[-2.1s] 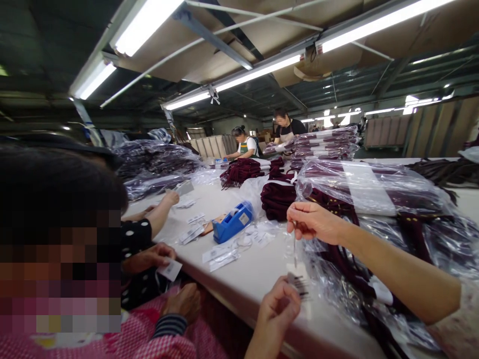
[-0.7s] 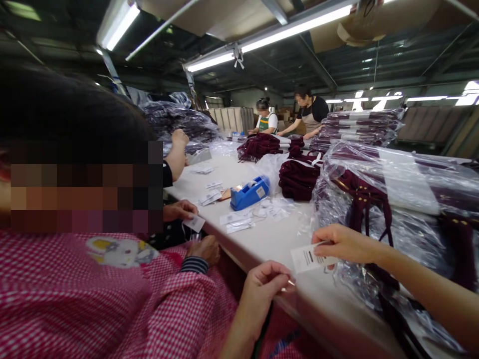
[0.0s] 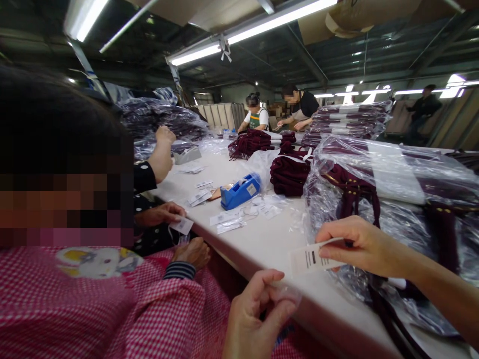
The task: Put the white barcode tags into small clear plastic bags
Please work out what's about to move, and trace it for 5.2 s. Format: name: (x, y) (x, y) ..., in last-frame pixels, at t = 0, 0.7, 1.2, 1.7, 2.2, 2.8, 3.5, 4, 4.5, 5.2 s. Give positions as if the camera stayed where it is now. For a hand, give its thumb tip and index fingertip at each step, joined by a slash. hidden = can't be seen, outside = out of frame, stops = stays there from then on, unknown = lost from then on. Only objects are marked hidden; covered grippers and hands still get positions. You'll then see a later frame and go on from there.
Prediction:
white barcode tag with string: (314, 259) (316, 269) (312, 267) (313, 267) (313, 272) (313, 275) (310, 275) (311, 278) (312, 282) (312, 292)
small clear plastic bag: (285, 297) (284, 294) (287, 294) (288, 303) (292, 308) (293, 306) (293, 310) (296, 302) (295, 305) (301, 304)
left hand: (293, 302)/(283, 283) (295, 303)/(283, 282) (296, 303)/(284, 284) (292, 296)/(283, 280) (297, 296)/(287, 281) (301, 296)/(289, 281) (294, 281)/(289, 287) (291, 280)/(289, 288) (294, 282)/(292, 292) (299, 286)/(298, 294)
right hand: (320, 255)/(324, 261) (324, 264)/(331, 270) (319, 260)/(325, 268) (322, 261)/(328, 269) (322, 265)/(328, 270) (321, 266)/(319, 269) (319, 266)/(318, 266) (318, 266)/(304, 271) (319, 270)/(307, 278) (314, 278)/(302, 278)

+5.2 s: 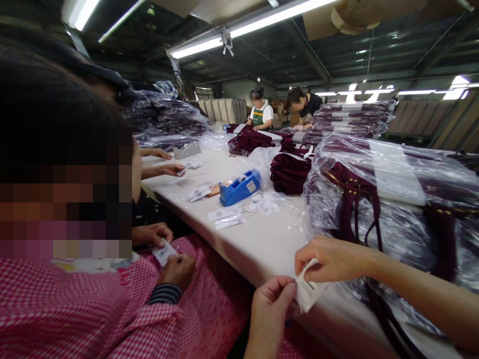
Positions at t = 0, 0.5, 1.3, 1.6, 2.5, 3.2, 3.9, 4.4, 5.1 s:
white barcode tag with string: (309, 290) (301, 271) (308, 278) (307, 282) (307, 277) (299, 272) (298, 291) (281, 292) (249, 239)
small clear plastic bag: (298, 302) (291, 303) (301, 314) (305, 317) (305, 303) (299, 291) (298, 295) (281, 294) (249, 240)
left hand: (296, 284)/(295, 292) (298, 287)/(291, 291) (304, 289)/(310, 304) (305, 288)/(315, 300) (307, 287)/(311, 295) (300, 277)/(309, 287) (298, 280)/(301, 289) (281, 261)/(287, 274) (249, 244)/(253, 237)
right hand: (312, 277)/(300, 276) (306, 257)/(305, 252) (307, 266)/(302, 260) (306, 270)/(300, 264) (305, 263)/(300, 259) (299, 255)/(287, 243) (294, 262)/(296, 268) (281, 263)/(282, 272) (267, 203)/(268, 202)

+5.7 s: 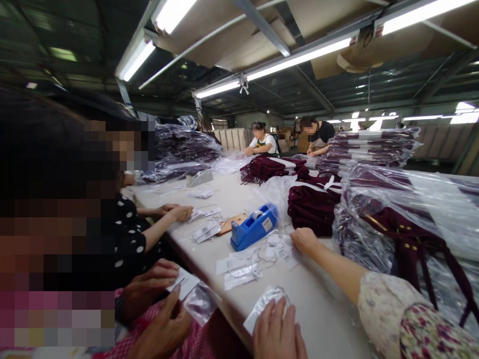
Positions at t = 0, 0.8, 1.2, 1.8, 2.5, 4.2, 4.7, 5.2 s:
white barcode tag with string: (263, 310) (271, 293) (264, 305) stops
small clear plastic bag: (263, 310) (271, 293) (264, 305) stops
white barcode tag with string: hidden hidden hidden (275, 247) (283, 257) (380, 326) outside outside
left hand: (293, 326)/(302, 309) (270, 301)/(274, 283) (291, 285)/(285, 270) (246, 315)/(246, 329) (195, 313)/(197, 328) unknown

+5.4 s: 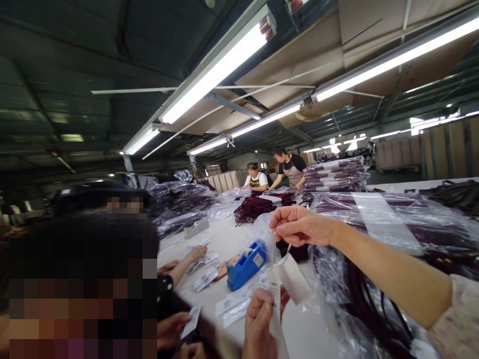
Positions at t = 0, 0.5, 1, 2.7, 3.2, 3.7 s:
white barcode tag with string: (293, 279) (269, 293) (297, 292) (312, 304) stops
small clear plastic bag: (276, 321) (264, 333) (283, 303) (306, 313) stops
left hand: (271, 307)/(268, 306) (255, 312)/(258, 311) (288, 317)/(286, 316) (307, 334)/(313, 328) stops
right hand: (280, 233)/(274, 228) (277, 224)/(273, 223) (274, 219)/(273, 214) (323, 291)/(311, 295) (327, 302)/(325, 288) (328, 312)/(327, 297)

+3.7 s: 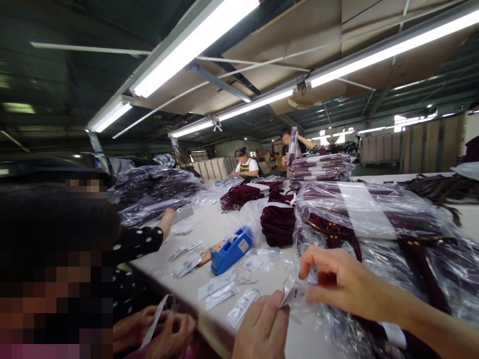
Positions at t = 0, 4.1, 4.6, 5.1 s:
white barcode tag with string: (290, 293) (304, 340) (311, 351) (322, 348)
small clear plastic bag: (285, 301) hidden hidden outside
right hand: (307, 298)/(307, 284) (307, 316)/(308, 326) (305, 289)/(305, 282) (301, 277)/(288, 271)

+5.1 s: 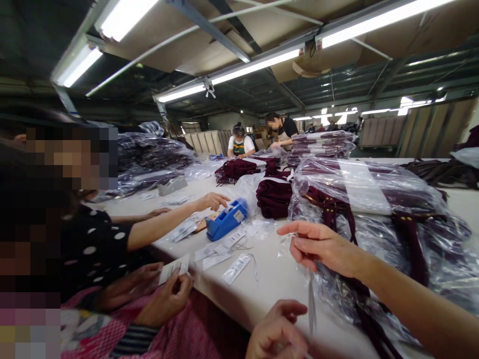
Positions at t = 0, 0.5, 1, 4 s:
white barcode tag with string: (312, 304) (311, 303) (295, 310) (189, 296)
small clear plastic bag: (299, 346) (320, 329) (309, 331) (216, 335)
left hand: (301, 351)/(305, 355) (312, 310)/(311, 317) (296, 314)/(297, 328) (182, 314)/(185, 319)
right hand: (295, 244)/(281, 238) (298, 240)/(283, 232) (305, 280)/(294, 253) (251, 278)/(242, 305)

